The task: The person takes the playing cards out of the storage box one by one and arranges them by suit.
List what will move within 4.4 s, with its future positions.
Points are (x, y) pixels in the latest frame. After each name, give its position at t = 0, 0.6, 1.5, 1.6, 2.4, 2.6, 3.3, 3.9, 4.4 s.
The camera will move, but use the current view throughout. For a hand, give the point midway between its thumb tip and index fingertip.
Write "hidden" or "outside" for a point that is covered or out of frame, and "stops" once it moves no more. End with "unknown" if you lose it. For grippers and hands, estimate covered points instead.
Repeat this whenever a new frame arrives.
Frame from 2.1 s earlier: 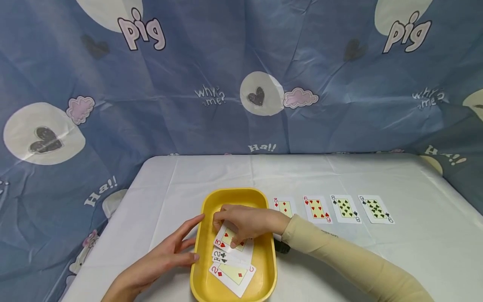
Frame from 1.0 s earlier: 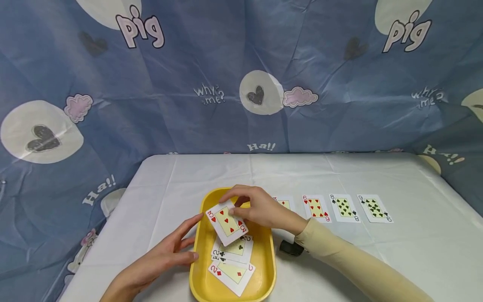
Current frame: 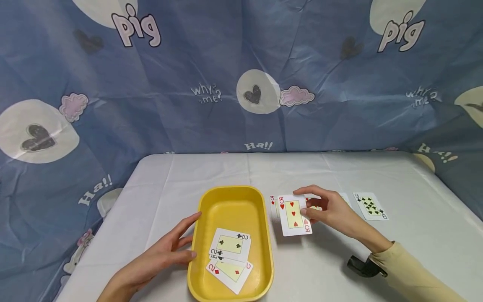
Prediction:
three of hearts card: (294, 215) (326, 241) (328, 245) stops
two of clubs card: (230, 244) (230, 244) (230, 244) (230, 244) (230, 244) (230, 244) (229, 248) (221, 234) (223, 227)
right hand: (292, 203) (321, 229) (294, 219) (281, 220) (225, 232) (221, 234) (215, 245) (212, 222) (217, 215)

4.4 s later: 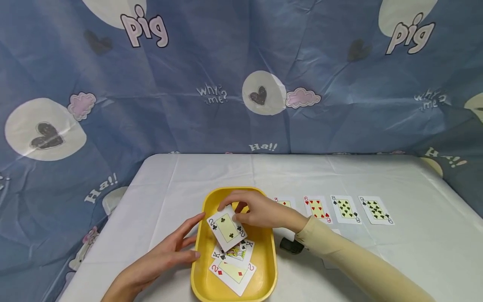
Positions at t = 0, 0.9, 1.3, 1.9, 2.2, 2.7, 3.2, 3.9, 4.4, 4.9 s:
two of clubs card: (227, 227) (258, 213) (283, 208) (330, 213) (356, 221) (388, 240) (397, 246) (401, 249) stops
right hand: (221, 215) (259, 201) (285, 197) (329, 199) (353, 205) (383, 222) (392, 233) (380, 220) (341, 209) (303, 207)

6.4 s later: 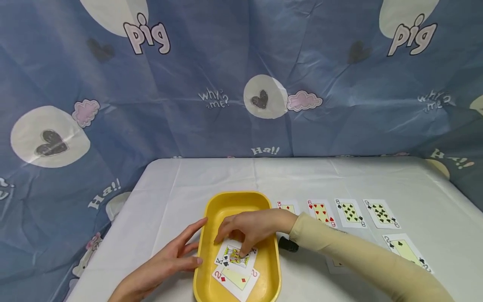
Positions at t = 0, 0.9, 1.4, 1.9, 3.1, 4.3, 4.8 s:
king of spades card: (236, 256) (229, 251) (231, 244) (232, 226) (298, 208) (376, 253) (373, 254)
right hand: (223, 251) (219, 244) (220, 235) (222, 211) (297, 195) (368, 237) (357, 226)

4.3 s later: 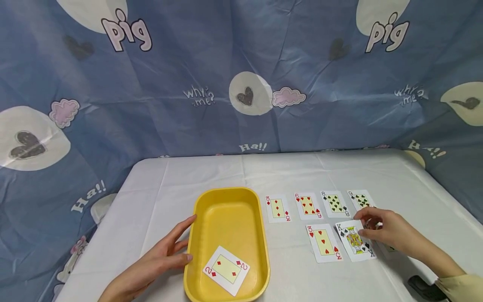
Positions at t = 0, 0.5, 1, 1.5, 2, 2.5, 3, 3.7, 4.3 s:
two of diamonds card: (226, 270) (226, 270) (226, 270) (226, 270) (226, 270) (225, 273) (225, 270) (217, 239) (223, 219)
right hand: (351, 226) (341, 217) (293, 212) (242, 232) (217, 255) (215, 271) (213, 265) (208, 227) (221, 203)

